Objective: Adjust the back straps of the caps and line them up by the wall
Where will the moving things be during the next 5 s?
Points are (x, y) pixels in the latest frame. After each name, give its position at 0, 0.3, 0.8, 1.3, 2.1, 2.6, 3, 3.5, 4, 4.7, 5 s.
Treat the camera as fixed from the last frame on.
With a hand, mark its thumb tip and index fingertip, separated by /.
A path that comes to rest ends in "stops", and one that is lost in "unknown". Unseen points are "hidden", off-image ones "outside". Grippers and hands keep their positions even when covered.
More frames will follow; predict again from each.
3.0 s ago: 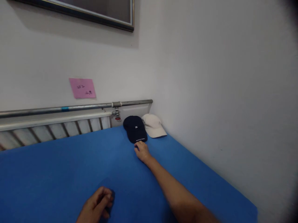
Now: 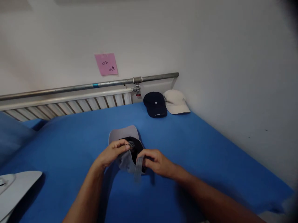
gray baseball cap: (128, 152) (130, 154) (128, 153) (127, 153) (128, 155) (128, 155) (128, 156) (128, 158) stops
left hand: (129, 147)/(128, 150) (128, 150)/(128, 152) (126, 148)/(125, 150) (127, 146)/(126, 145) (128, 148)/(128, 147) (128, 149)/(128, 149) (128, 148)/(127, 149) (130, 151)/(128, 148) (130, 154)/(130, 151) stops
right hand: (140, 159)/(138, 162) (140, 149)/(137, 150) (137, 135)/(135, 135) (132, 144)/(132, 145) (132, 150)/(132, 152) (132, 150)/(132, 148) (133, 151)/(133, 147) (130, 153)/(128, 150) (132, 147)/(133, 146) (133, 148)/(133, 147) (134, 151)/(134, 151)

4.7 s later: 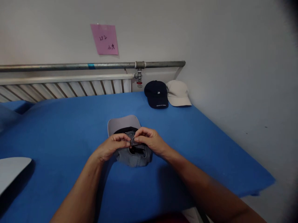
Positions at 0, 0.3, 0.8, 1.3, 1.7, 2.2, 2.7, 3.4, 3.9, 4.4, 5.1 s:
right hand: (135, 139)/(136, 138) (136, 141)/(136, 141) (135, 146)/(134, 146) (134, 147)/(134, 145) (133, 145)/(134, 143) (132, 146)/(132, 142) (134, 143)/(134, 142) (133, 142)/(134, 140) (132, 146)/(128, 139) (133, 145)/(129, 142) (131, 146)/(128, 142)

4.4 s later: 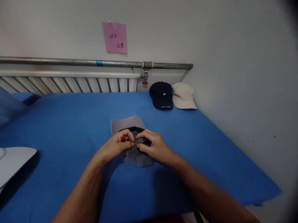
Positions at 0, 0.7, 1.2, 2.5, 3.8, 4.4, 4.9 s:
gray baseball cap: (134, 151) (133, 151) (132, 150) (133, 151) (134, 140) (136, 144) (137, 144)
left hand: (135, 144)/(133, 141) (135, 141)/(133, 143) (134, 141)/(132, 143) (136, 145)/(129, 144) (139, 149)/(137, 147) (133, 151)/(134, 150) (127, 148)/(130, 148)
right hand: (138, 144)/(135, 141) (137, 145)/(134, 141) (138, 147)/(133, 143) (138, 147)/(133, 142) (143, 146)/(142, 144) (149, 147)/(146, 143) (150, 140)/(151, 137)

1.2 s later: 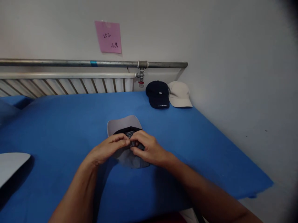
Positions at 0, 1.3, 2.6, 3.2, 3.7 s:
gray baseball cap: (129, 151) (129, 151) (130, 140) (132, 145) (133, 144)
left hand: (129, 141)/(129, 143) (132, 146)/(125, 145) (135, 149)/(133, 147) (129, 151)/(130, 150) (123, 149)/(126, 149)
right hand: (134, 147)/(129, 144) (134, 147)/(129, 142) (139, 145)/(138, 144) (145, 147)/(142, 142) (145, 140)/(146, 137)

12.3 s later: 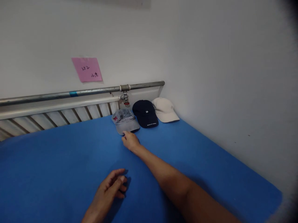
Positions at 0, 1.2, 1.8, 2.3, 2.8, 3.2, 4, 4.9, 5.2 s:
white cap with black CK logo: outside outside (108, 132) (133, 164) (125, 179) (117, 179) (118, 186) stops
left hand: (125, 175)/(125, 171) outside (86, 203)/(93, 203) (95, 165)/(93, 156) (107, 198)/(110, 187) (88, 186)/(91, 183) (100, 194)/(104, 188) (103, 189)/(103, 185) (103, 188)/(103, 185)
right hand: (123, 137)/(121, 133) (125, 160)/(124, 161) (138, 155)/(128, 145) (138, 158)/(137, 158) (126, 168)/(130, 168) (137, 176)/(126, 173) (123, 178)/(119, 185) (121, 188)/(122, 192) (119, 190)/(122, 193)

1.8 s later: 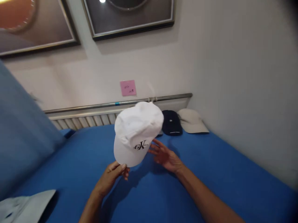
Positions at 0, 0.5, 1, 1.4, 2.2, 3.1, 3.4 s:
white cap with black CK logo: (138, 132) (155, 160) (145, 167) (138, 164) (139, 168) stops
left hand: (126, 164)/(128, 168) (129, 150)/(128, 144) (136, 169)/(138, 163) (125, 158)/(127, 158) (133, 164)/(134, 164) (134, 162)/(134, 162) (135, 162)/(134, 162)
right hand: (159, 148)/(152, 141) (159, 152)/(158, 152) (149, 158)/(152, 160) (157, 163)/(150, 157) (147, 159)/(144, 164) (145, 166)/(146, 170) (144, 167)/(146, 170)

